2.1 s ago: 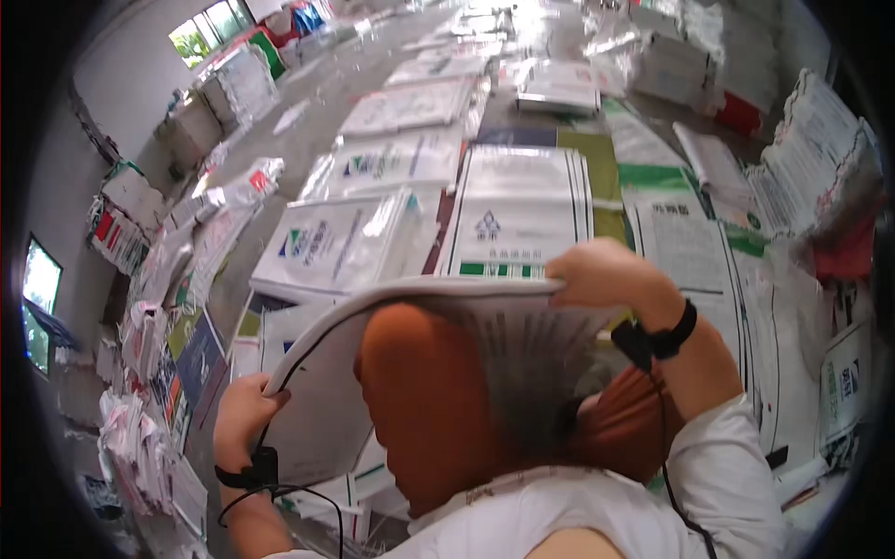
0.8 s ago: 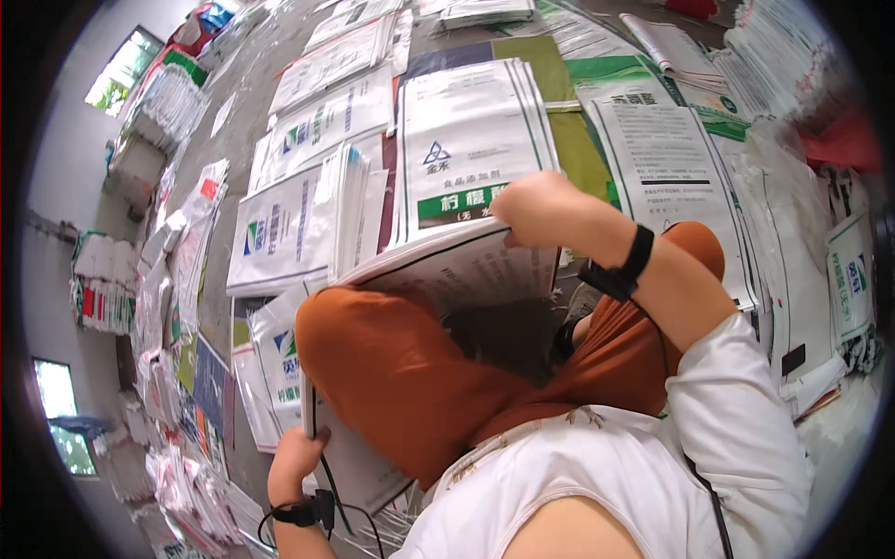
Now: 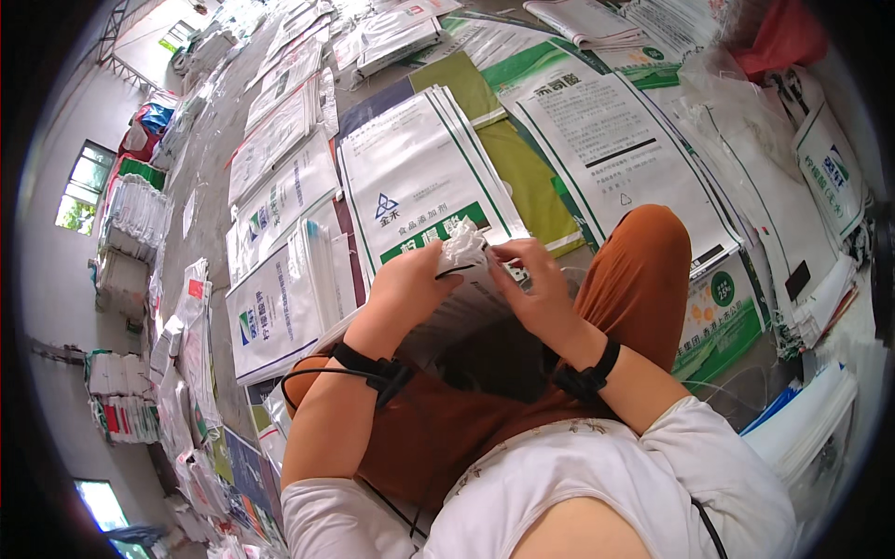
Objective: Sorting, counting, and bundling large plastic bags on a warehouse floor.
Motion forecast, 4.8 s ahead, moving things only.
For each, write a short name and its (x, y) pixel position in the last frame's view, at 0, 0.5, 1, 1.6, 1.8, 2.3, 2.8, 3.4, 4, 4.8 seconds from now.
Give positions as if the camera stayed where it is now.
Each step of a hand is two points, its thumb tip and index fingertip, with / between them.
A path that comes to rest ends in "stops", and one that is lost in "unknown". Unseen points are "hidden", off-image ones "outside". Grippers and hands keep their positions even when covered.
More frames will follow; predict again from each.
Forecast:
left hand: (456, 281)/(437, 257) (453, 279)/(434, 252) (458, 278)/(438, 253) (459, 276)/(437, 252) (453, 275)/(433, 248) (451, 277)/(435, 250) (455, 278)/(437, 248) (454, 278)/(436, 249) (453, 280)/(437, 248) (451, 287)/(446, 217)
right hand: (497, 272)/(504, 245) (493, 283)/(496, 265) (488, 280)/(494, 261) (491, 273)/(499, 266) (495, 285)/(493, 273) (488, 276)/(486, 265) (487, 264)/(490, 254) (496, 273)/(497, 257) (501, 277)/(499, 266) (482, 276)/(486, 255)

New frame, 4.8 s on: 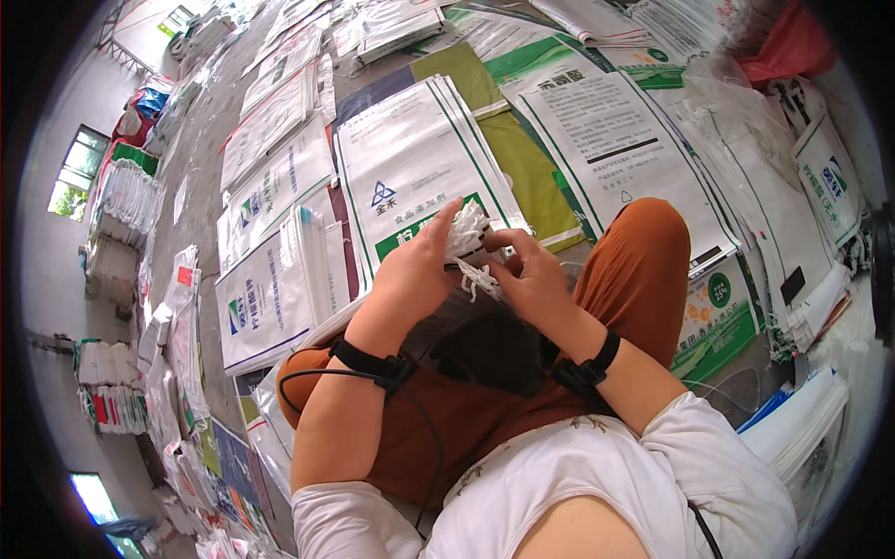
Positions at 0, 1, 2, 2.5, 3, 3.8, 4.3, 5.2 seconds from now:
left hand: (457, 275)/(455, 202) (461, 272)/(453, 207) (458, 277)/(455, 206) (456, 277)/(456, 206) (456, 278)/(459, 208) (451, 282)/(459, 213) (460, 281)/(462, 222) (468, 291)/(466, 257)
right hand: (490, 266)/(494, 244) (506, 258)/(506, 246) (500, 262)/(504, 245) (490, 255)/(494, 241) (491, 258)/(501, 241) (488, 259)/(494, 242) (495, 262)/(509, 257) (484, 311)/(493, 231)

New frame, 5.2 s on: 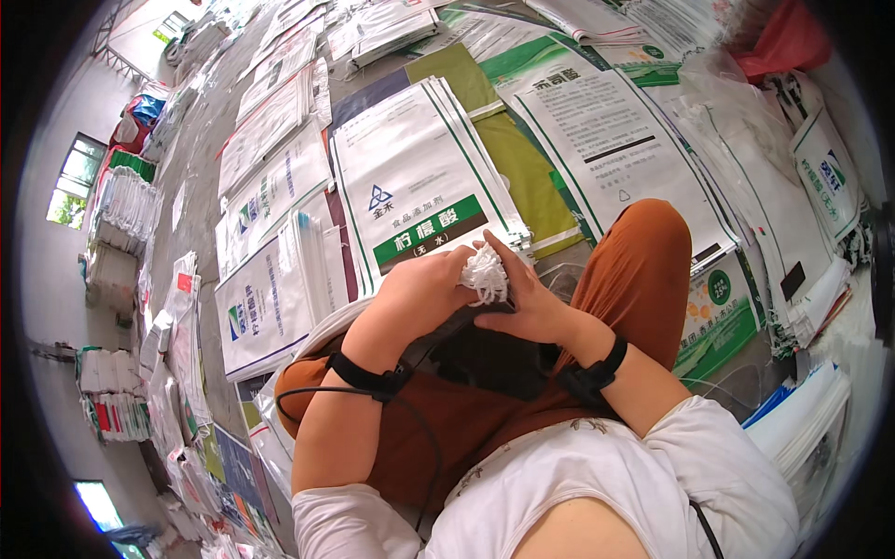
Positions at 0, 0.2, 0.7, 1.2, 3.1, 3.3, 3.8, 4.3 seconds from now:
bundle of white printed woven bags: (441, 324) (372, 321) (399, 316) (361, 314) (374, 288) (331, 196) (596, 102) (616, 187)
left hand: (465, 295)/(463, 261) (493, 289)/(481, 247) (534, 266)/(540, 229) (492, 296)/(496, 218) (242, 396)/(236, 397) (182, 306)/(169, 305) (442, 2)/outside (625, 137)/(641, 107)
right hand: (482, 314)/(489, 234) (483, 294)/(490, 232) (480, 297)/(478, 261) (482, 294)/(479, 265) (463, 262)/(472, 248) (489, 132)/(509, 116) (737, 163)/(738, 161) (700, 256)/(697, 260)

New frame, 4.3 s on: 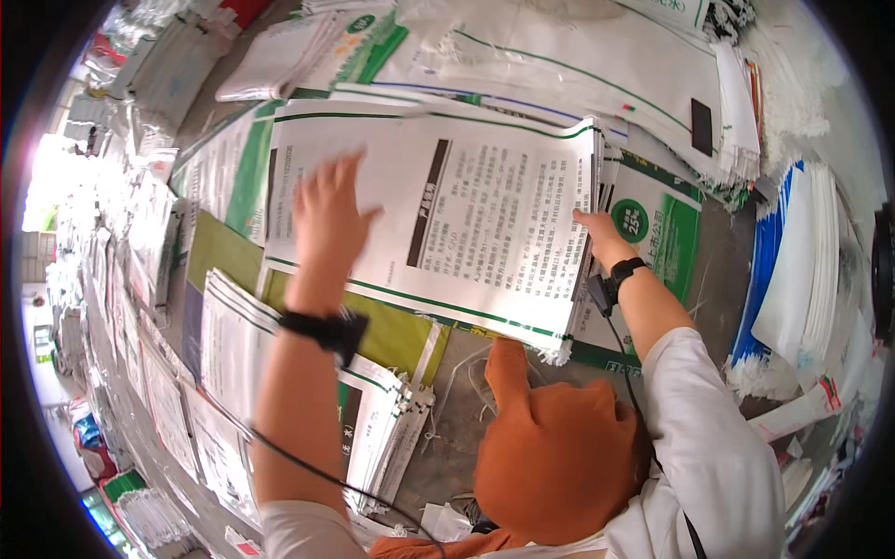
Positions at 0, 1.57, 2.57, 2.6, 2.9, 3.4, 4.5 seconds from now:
bundle of white printed woven bags: (427, 217) (434, 214) (429, 217) (435, 215) (432, 216) (387, 201) (387, 201)
stack of white bags with green label and blue logo: (273, 370) (273, 370) (273, 370) (273, 370) (273, 370) (273, 370) (287, 390)
left hand: (369, 216)/(351, 160) (421, 301)/(420, 297) (452, 318)/(445, 306) (455, 323)/(449, 309) (453, 313)/(453, 306) (279, 448)/(272, 429) (364, 499)/(363, 494)
right hand: (571, 209)/(572, 208) (577, 218)/(599, 222) (569, 240)/(592, 222) (566, 246)/(590, 227) (561, 260)/(593, 244) (557, 198)/(562, 175) (369, 473)/(359, 467)

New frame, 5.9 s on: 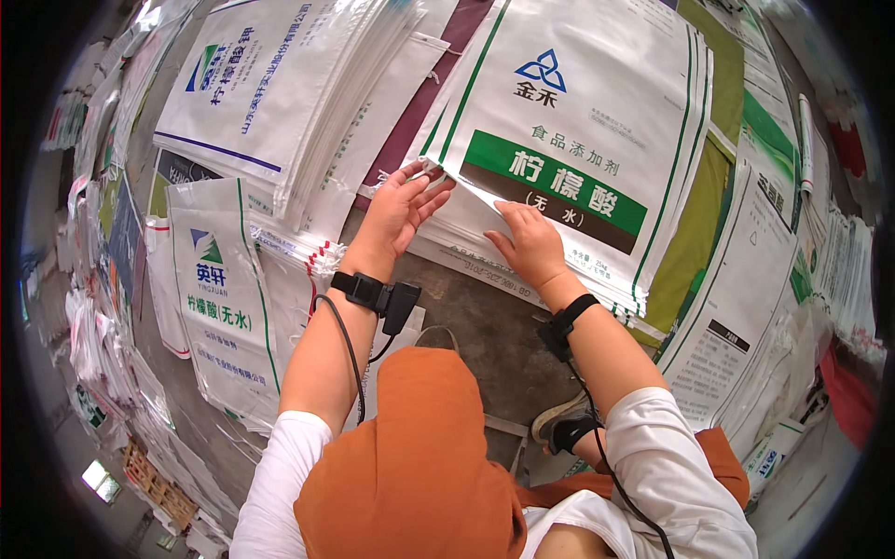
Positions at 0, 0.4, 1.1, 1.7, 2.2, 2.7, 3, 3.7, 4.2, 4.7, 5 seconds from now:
stack of white bags with green label and blue logo: (573, 105) (609, 119) (579, 115) (592, 113) (571, 109) (572, 109) (569, 107) (597, 90) (569, 117) (570, 108) (574, 107)
left hand: (427, 177)/(431, 165) (415, 207)/(415, 194) (446, 198)/(448, 182) (407, 202)/(405, 187) (390, 194)/(385, 184) (427, 171)/(433, 169) (444, 171)/(452, 162) (430, 221)/(423, 212) (456, 225)/(467, 203) (449, 223)/(458, 219) (445, 217)/(451, 213)
right hand: (502, 222)/(500, 208) (598, 211)/(594, 190) (504, 234)/(510, 202) (580, 202)/(571, 177) (500, 217)/(489, 203) (478, 222)/(483, 203) (490, 210)/(492, 196) (537, 201)/(530, 192) (500, 232)/(491, 222) (584, 279)/(579, 265) (576, 286)/(582, 277)

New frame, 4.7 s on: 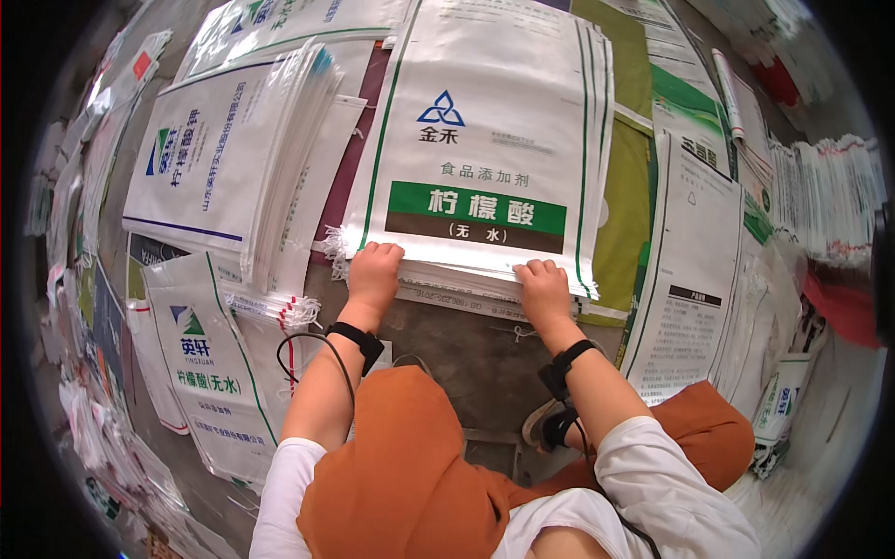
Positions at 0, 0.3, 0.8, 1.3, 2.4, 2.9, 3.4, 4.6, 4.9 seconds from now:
stack of white bags with green label and blue logo: (482, 133) (489, 132) (518, 131) (522, 127) (490, 88) (437, 112) (461, 108) (453, 124) (450, 124)
left hand: (392, 261)/(399, 256) (388, 257)/(393, 252) (371, 294)/(374, 266) unknown
right hand: (526, 281)/(518, 270) (518, 289)/(521, 279) (536, 265)/(532, 265) (522, 255)/(512, 263) (424, 282)/(431, 236) (565, 297)/(574, 292) (568, 276)/(574, 281) (572, 279)/(572, 285) (567, 292)/(574, 296)

